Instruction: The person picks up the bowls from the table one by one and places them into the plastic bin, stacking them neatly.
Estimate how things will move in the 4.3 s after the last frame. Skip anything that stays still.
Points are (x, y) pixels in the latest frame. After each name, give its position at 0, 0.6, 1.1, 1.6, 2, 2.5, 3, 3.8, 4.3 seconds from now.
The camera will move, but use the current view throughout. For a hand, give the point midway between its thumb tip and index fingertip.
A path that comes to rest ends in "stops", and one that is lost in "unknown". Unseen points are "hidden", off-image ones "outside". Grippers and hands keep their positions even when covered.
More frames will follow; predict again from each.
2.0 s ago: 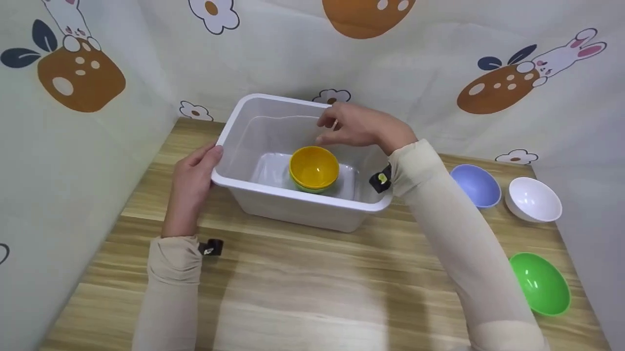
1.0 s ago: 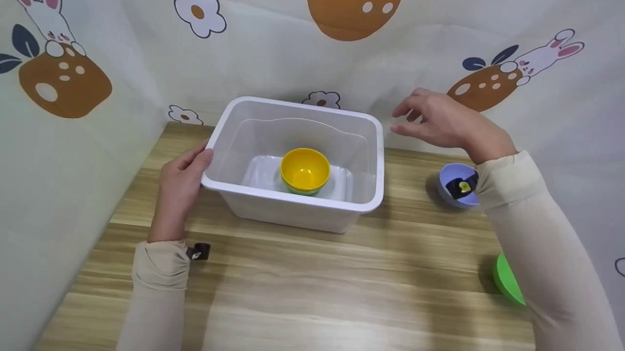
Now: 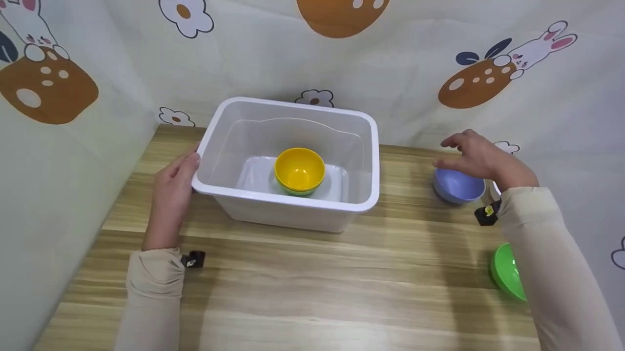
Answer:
blue plastic bowl: (459, 182) (459, 182) (457, 181) (454, 182) (453, 182) (450, 182) (449, 182) (450, 168) (445, 154)
right hand: (433, 157) (432, 172) (439, 176) (438, 179) (442, 178) (438, 178) (435, 180) (435, 166) (428, 152)

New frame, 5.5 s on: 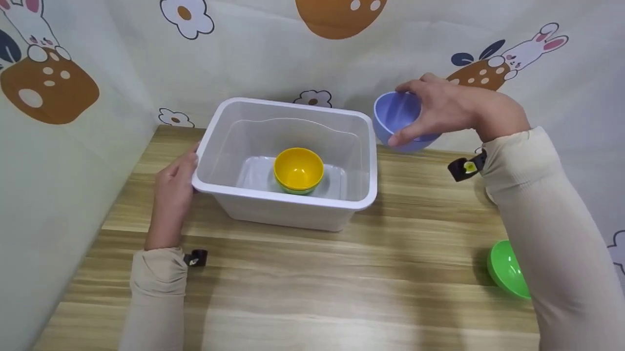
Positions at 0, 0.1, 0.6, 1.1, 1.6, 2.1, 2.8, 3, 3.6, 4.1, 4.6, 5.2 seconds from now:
blue plastic bowl: (406, 122) (400, 121) (374, 120) (353, 117) (333, 121) (309, 131) (296, 142) (296, 144) (296, 156) (295, 157) (296, 161) (298, 163)
right hand: (388, 117) (382, 118) (357, 117) (339, 116) (318, 123) (295, 132) (281, 143) (282, 146) (282, 157) (281, 160) (284, 164) (285, 166)

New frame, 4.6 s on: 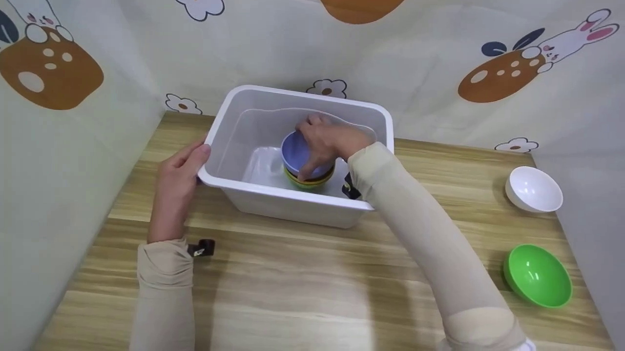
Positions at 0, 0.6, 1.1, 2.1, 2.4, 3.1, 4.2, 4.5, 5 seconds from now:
right hand: (295, 157) (296, 159) (296, 161) (302, 137) (321, 128) (372, 127) (471, 179) (490, 199) (508, 230)

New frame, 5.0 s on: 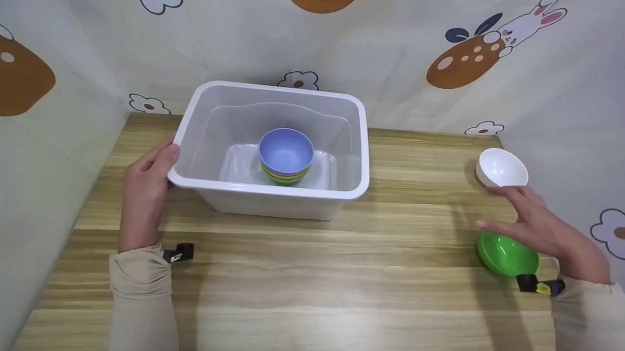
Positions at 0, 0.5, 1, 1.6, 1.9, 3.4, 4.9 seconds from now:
green plastic bowl: (508, 252) (508, 252) (505, 248) (507, 248) (508, 249) (476, 195) (418, 132)
right hand: (480, 209) (487, 228) (492, 237) (491, 241) (492, 241) (452, 195) (408, 133)

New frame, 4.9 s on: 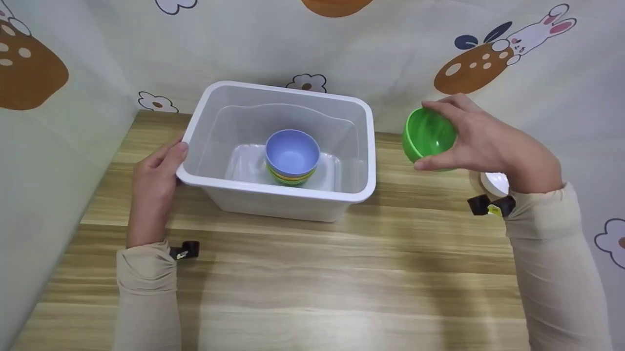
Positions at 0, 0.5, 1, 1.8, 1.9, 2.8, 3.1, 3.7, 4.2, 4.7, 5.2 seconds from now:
green plastic bowl: (435, 138) (409, 126) (378, 118) (324, 119) (319, 118) (297, 123) (295, 125) (287, 131) (290, 140) (292, 146) (293, 148)
right hand: (416, 138) (388, 127) (359, 117) (304, 122) (301, 121) (279, 125) (275, 126) (269, 132) (273, 142) (275, 149) (276, 152)

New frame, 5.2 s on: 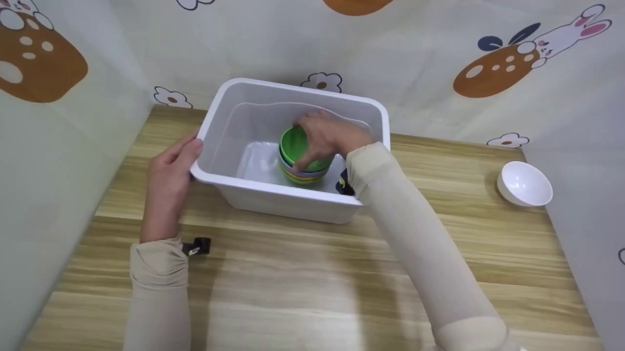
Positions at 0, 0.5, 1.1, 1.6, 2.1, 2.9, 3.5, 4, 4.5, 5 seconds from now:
right hand: (289, 151) (289, 152) (286, 152) (282, 146) (285, 146) (341, 115) (404, 103) (477, 98) (497, 127) (502, 152)

